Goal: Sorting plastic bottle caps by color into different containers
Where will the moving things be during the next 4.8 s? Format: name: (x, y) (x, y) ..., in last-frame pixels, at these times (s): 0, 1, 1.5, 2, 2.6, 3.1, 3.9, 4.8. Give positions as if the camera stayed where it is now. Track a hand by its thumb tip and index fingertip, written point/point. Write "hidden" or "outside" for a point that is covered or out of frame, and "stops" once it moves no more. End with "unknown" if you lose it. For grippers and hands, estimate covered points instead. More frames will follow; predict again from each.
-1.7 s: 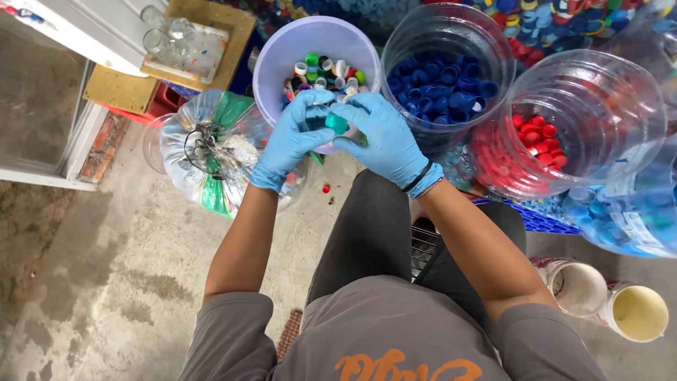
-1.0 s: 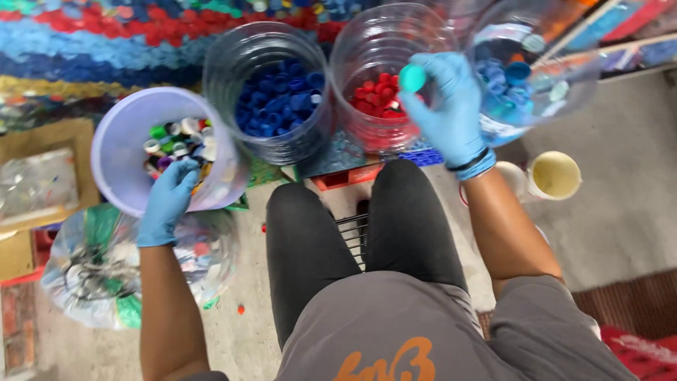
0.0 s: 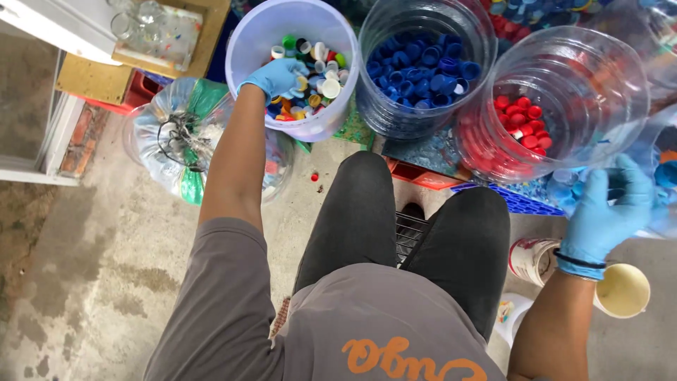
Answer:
light blue bottle cap: hidden hidden hidden (343, 89) (640, 164) hidden hidden hidden
left hand: (298, 77)/(309, 76) (311, 81)/(315, 76) (313, 74)/(315, 69) (357, 107)/(371, 63) (300, 66)/(302, 55) (285, 92)/(279, 76) (295, 87)/(276, 60) (453, 171)/(469, 118)
right hand: (598, 173)/(614, 158) (448, 155)/(452, 139) (440, 156)/(444, 138) (366, 127)/(374, 88) (616, 157)/(639, 135) (663, 182)/(652, 200) (517, 162)/(529, 144) (442, 162)/(460, 137)

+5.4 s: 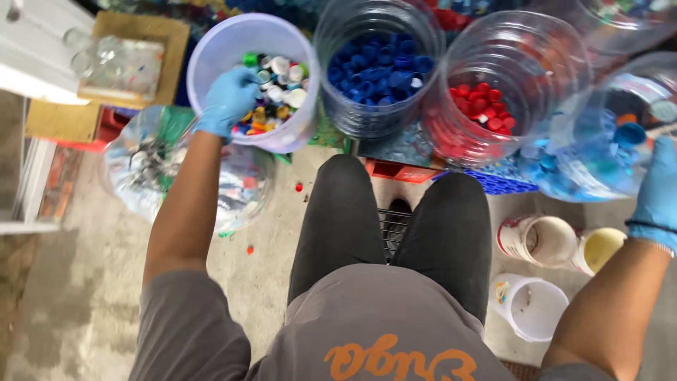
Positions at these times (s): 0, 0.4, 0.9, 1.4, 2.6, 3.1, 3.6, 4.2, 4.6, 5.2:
large pale blue cap with logo: hidden hidden hidden hidden (273, 98) (340, 96) (540, 95) hidden hidden hidden
left hand: (260, 85)/(262, 83) (280, 95)/(280, 97) (276, 88)/(275, 77) (284, 106)/(280, 96) (278, 103)/(264, 108) (337, 115)/(346, 53) (403, 125)/(420, 58) (269, 129)/(269, 128) (280, 111)/(273, 108) (277, 117)/(262, 86)
right hand: (658, 136)/(648, 151) (586, 147)/(599, 134) (547, 146)/(561, 131) (538, 147)/(552, 131) (496, 141)/(507, 124) (374, 125)/(380, 93) (550, 95)/(555, 80) outside (571, 130)/(578, 112) (486, 150)/(486, 134)

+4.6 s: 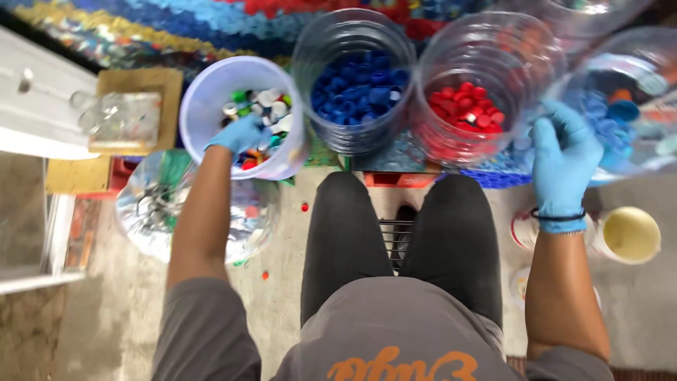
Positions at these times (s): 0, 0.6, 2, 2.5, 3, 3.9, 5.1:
periwinkle blue bottle cap: hidden hidden (292, 120) (337, 126) (354, 128) (387, 133) hidden
small red bottle cap: hidden hidden hidden (354, 135) (322, 100) hidden hidden
left hand: (270, 140)/(264, 138) (267, 146)/(251, 119) (302, 131)/(298, 109) (340, 141)/(345, 114) (255, 148)/(237, 131) (396, 145)/(399, 115) (243, 140)/(244, 128)
right hand: (544, 121)/(547, 103) (465, 152)/(461, 136) (380, 159)/(378, 139) (346, 114)/(339, 106) (320, 90)/(311, 90) (488, 108)/(482, 92) outside

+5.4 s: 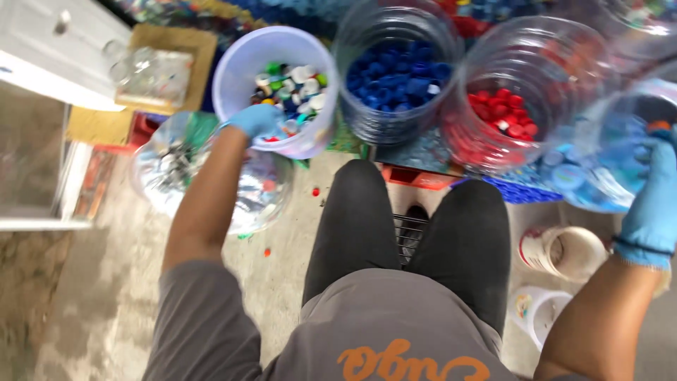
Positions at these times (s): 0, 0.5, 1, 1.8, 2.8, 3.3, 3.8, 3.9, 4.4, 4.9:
orange-red bottle cap: hidden hidden hidden hidden (437, 61) outside hidden hidden hidden hidden
dark blue bottle cap: hidden hidden hidden hidden (315, 106) (308, 107) (338, 116) (348, 121) (357, 118) (367, 114)
tall red bottle cap: hidden hidden (287, 118) (286, 101) (308, 116) (303, 117) (331, 126) (340, 131) (340, 141) (343, 127)
left hand: (286, 133)/(282, 129) (302, 133)/(302, 117) (284, 113)/(295, 112) (298, 83)/(299, 94) (320, 79)/(324, 110) (312, 77)/(320, 113) (346, 96)/(362, 110) (349, 86)/(370, 111) (355, 95)/(366, 115) (346, 87)/(356, 107)
right hand: (657, 146)/(641, 147) (569, 158)/(571, 143) (545, 159)/(544, 145) (373, 137)/(369, 119) (442, 63)/(437, 61) outside (503, 59)/(508, 50) (423, 112)/(422, 102) (346, 129)/(347, 115) (374, 112)/(373, 106)

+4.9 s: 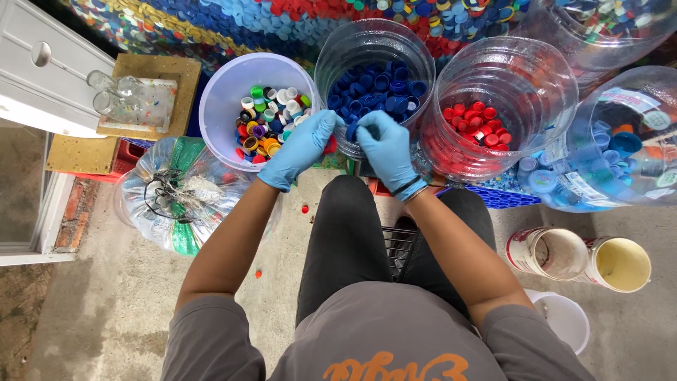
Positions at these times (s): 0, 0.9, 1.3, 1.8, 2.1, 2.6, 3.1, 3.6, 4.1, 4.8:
tall red bottle cap: (330, 145) (340, 136) (332, 135) (334, 131) (304, 116) (261, 122) (283, 112) (368, 131) (513, 91) hidden
left hand: (331, 108)/(341, 125) (337, 112)/(346, 109) (338, 145)/(341, 115) (339, 140)/(334, 116) (311, 125)/(301, 109) (263, 127)/(258, 116) (286, 120)/(280, 103) (372, 147)/(373, 122) (283, 141)/(275, 135) (259, 129)/(255, 115)
right hand: (359, 129)/(358, 124) (332, 149)/(337, 120) (350, 117)/(330, 124) (356, 121)/(331, 125) (352, 121)/(324, 126) (363, 131)/(341, 136) (357, 132)/(342, 135) (377, 127)/(371, 113) (509, 92)/(522, 74) (517, 119)/(519, 100)

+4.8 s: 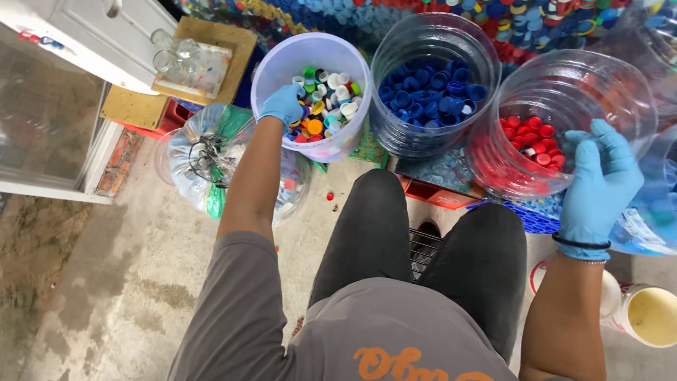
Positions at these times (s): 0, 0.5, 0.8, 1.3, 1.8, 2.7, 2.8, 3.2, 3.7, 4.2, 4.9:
yellow bottle cap: hidden hidden hidden hidden hidden (377, 124) (386, 130) (641, 28) hidden hidden hidden
orange bottle cap: (314, 127) (314, 127) (314, 127) (314, 127) (314, 127) (314, 127) (314, 127) (314, 127) (314, 127) (338, 125) (382, 123)
left hand: (304, 111)/(303, 96) (304, 115)/(302, 108) (341, 92)/(339, 80) (368, 97)/(373, 71) (317, 123)/(315, 103) (373, 125)/(377, 120) (385, 131)/(389, 126) (339, 108)/(327, 117) (298, 129)/(298, 130) (316, 144)/(312, 132) (378, 117)/(394, 83)
right hand: (584, 143)/(591, 123) (522, 153)/(524, 136) (435, 153)/(440, 132) (398, 118)/(399, 95) (458, 123)/(464, 100) (370, 146)/(384, 106) (374, 139)/(386, 106) (616, 33)/(649, 16) outside (490, 155)/(494, 135) (377, 142)/(392, 104)

